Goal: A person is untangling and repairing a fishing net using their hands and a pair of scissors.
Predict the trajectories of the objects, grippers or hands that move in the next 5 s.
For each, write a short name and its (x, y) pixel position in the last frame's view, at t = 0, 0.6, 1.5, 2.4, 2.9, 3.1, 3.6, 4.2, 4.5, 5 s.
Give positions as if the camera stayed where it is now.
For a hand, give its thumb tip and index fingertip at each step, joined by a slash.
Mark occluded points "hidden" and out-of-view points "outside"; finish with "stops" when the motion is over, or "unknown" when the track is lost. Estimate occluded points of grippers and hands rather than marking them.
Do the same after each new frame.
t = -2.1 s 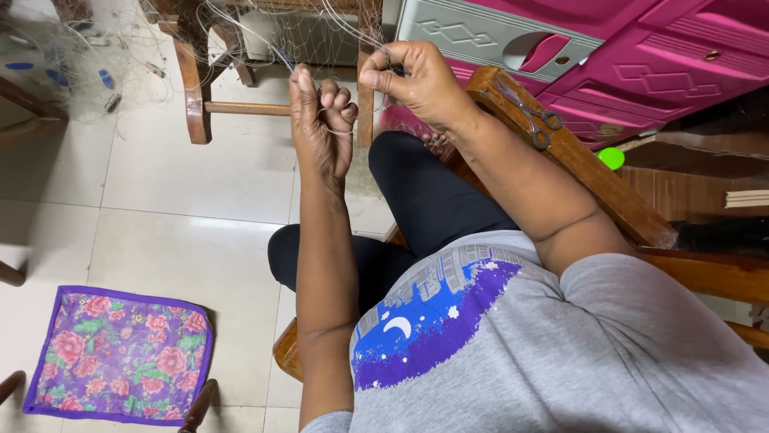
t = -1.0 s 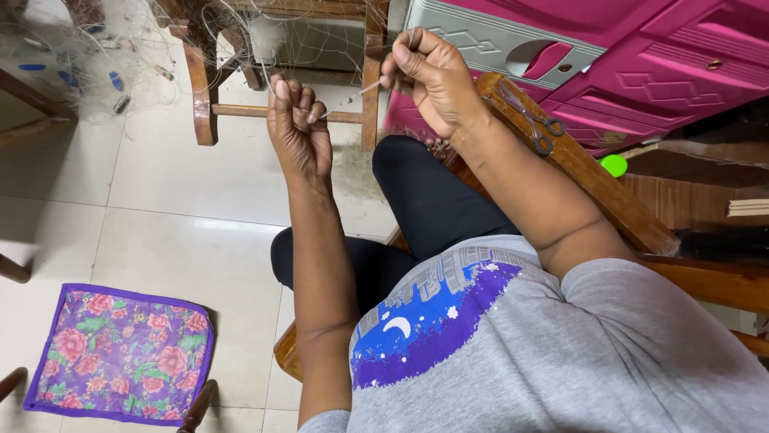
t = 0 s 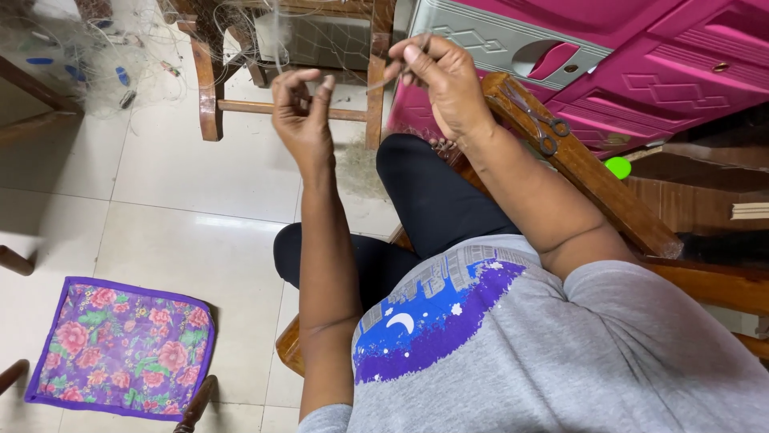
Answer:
left hand: (329, 79)/(316, 76) (296, 85)/(278, 87) (291, 80)/(342, 100) (345, 82)/(352, 85) (319, 81)/(331, 84) (317, 83)/(329, 89) (322, 82)/(328, 86) (316, 81)/(321, 84) (313, 81)/(318, 81) (327, 81)/(330, 77)
right hand: (403, 51)/(393, 55) (419, 43)/(407, 47) (396, 57)/(375, 59) (393, 62)/(399, 66) (406, 62)/(407, 52) (413, 57)/(412, 49) (414, 56)/(416, 48) stops

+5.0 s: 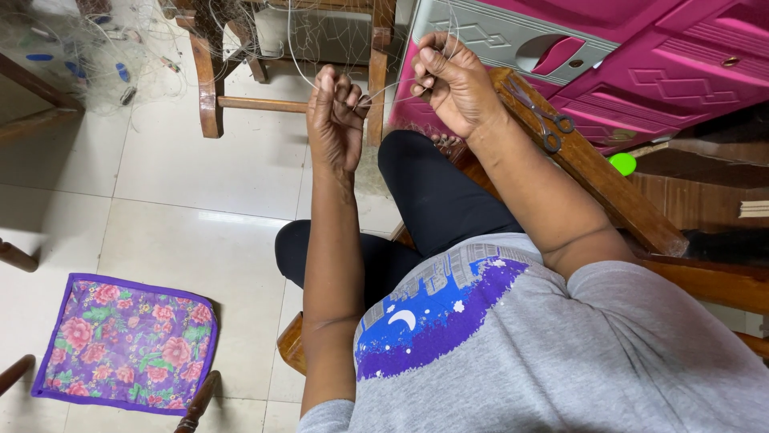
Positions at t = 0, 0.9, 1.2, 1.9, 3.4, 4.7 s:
clear fishing net with white edge lines: (334, 46) (331, 40) (329, 40) (309, 9) outside (329, 10)
left hand: (329, 76)/(332, 72) (359, 72)/(361, 76) (341, 68)/(345, 70) (285, 77)/(287, 68) (189, 130)/(212, 111) (357, 71)/(361, 60)
right hand: (420, 53)/(422, 46) (418, 54)/(420, 46) (421, 53)/(423, 45) (449, 33)/(452, 23) (448, 37)/(450, 28) (479, 29)/(446, 25)

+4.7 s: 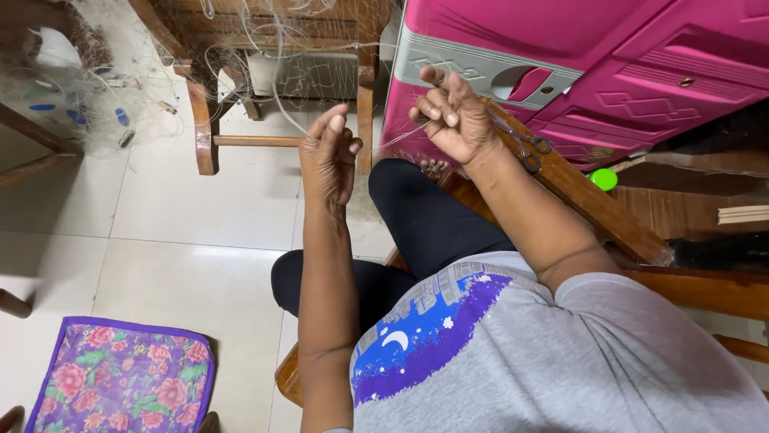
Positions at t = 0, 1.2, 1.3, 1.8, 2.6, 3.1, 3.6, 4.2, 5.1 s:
clear fishing net with white edge lines: (312, 66) (317, 68) (319, 67) (310, 62) (297, 60) (296, 58) (292, 56) (294, 68) (306, 85)
left hand: (342, 117)/(345, 107) (284, 114)/(292, 111) (285, 117)/(290, 115) (285, 161)/(277, 120) (228, 187)/(250, 142) (221, 182)/(292, 86) (253, 182)/(338, 85) (241, 183)/(317, 82) (305, 190)/(376, 93)
right hand: (451, 76)/(422, 73) (447, 72)/(447, 73) (448, 74)/(447, 72) (443, 74)/(441, 74) (402, 108)/(396, 107) (390, 116)/(383, 116) (401, 111)/(393, 112) (431, 128)/(420, 130) (462, 161)/(405, 137)

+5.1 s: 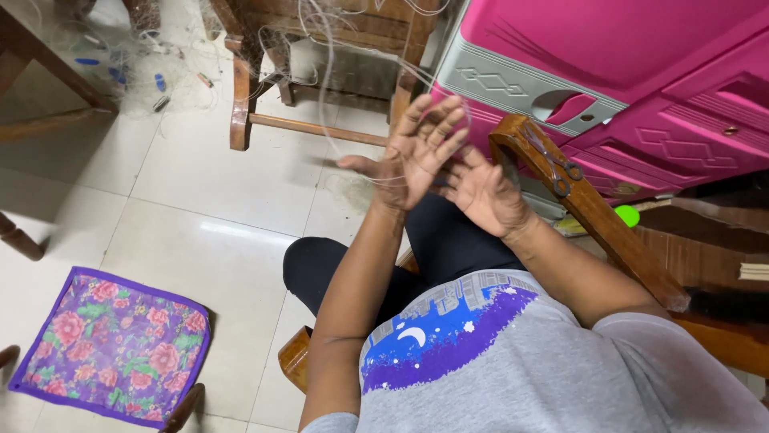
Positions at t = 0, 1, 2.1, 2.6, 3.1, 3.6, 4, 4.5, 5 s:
clear fishing net with white edge lines: (361, 72) (346, 39) (396, 36) (374, 57) (372, 56) (375, 63) (382, 59) (368, 64) (359, 48)
left hand: (342, 173)/(425, 91) (169, 113)/(186, 98) (314, 28)/(318, 20) (332, 114)/(319, 93) (347, 106)/(332, 97) (258, 116)/(270, 104) (220, 137)/(235, 120) (239, 130)/(255, 128) (422, 131)/(420, 119)
right hand: (500, 167)/(444, 137) (551, 87)/(554, 90) (547, 78)/(546, 77) (544, 50)/(539, 48) (595, 45)/(592, 40) (580, 42)/(576, 38) (563, 37)/(556, 35) (515, 49)/(506, 47) (446, 108)/(416, 101)

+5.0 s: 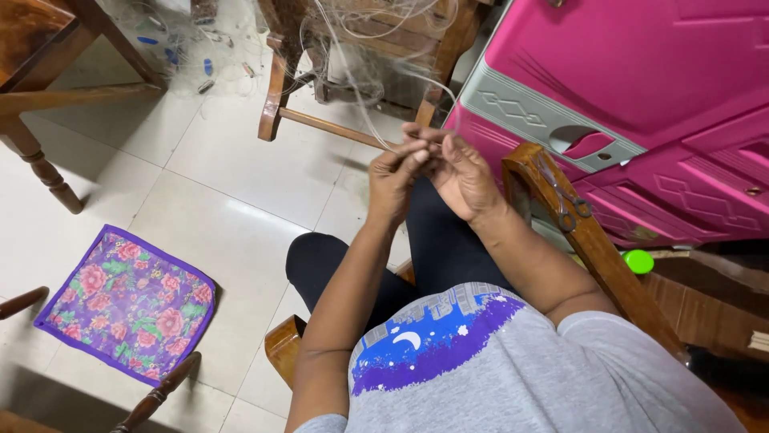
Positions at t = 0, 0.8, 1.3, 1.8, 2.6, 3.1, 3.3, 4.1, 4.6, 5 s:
clear fishing net with white edge lines: (373, 66) (387, 45) (384, 46) (378, 68) (365, 57) (375, 77) (378, 76) (365, 45) (326, 49) (359, 51)
left hand: (425, 152)/(425, 140) (287, 87)/(291, 85) (266, 130)/(271, 123) (298, 126)/(294, 119) (316, 94)/(337, 90) (237, 126)/(243, 120) (237, 135)/(239, 126) (233, 137)/(243, 135) (288, 141)/(294, 148) (289, 131)/(283, 158)
right hand: (447, 134)/(421, 123) (631, 116)/(615, 121) (604, 105)/(590, 101) (585, 92)/(578, 73) (526, 158)/(512, 169) (608, 105)/(610, 99) (632, 99)/(633, 96) (599, 90)/(589, 89) (384, 68)/(299, 101) (484, 59)/(477, 56)

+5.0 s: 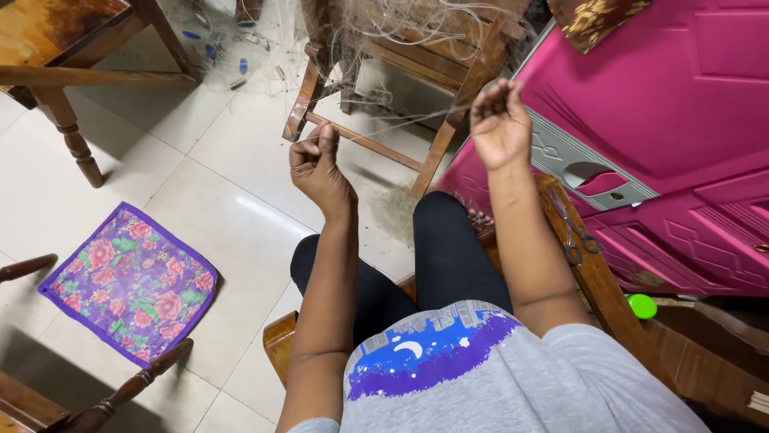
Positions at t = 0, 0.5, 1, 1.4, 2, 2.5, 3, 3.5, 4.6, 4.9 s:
clear fishing net with white edge lines: (402, 63) (419, 65) (416, 63) (407, 60) (407, 56) (411, 75) (417, 72) (412, 69) (408, 71) (412, 64)
left hand: (326, 128)/(317, 152) (363, 127)/(355, 107) (304, 110)/(314, 114) (305, 117)/(316, 118) (308, 123)/(313, 116) (288, 124)/(290, 110) (254, 130)/(247, 116) (238, 130)/(234, 114) (280, 117)/(219, 100) (262, 128)/(248, 72)
right hand: (518, 84)/(512, 80) (570, 107)/(564, 102) (583, 109)/(574, 105) (590, 111)/(582, 107) (610, 114)/(600, 112) (609, 116)/(599, 113) (603, 118)/(583, 131) (595, 117)/(576, 132) (567, 122)/(549, 136) (569, 121)/(551, 136)

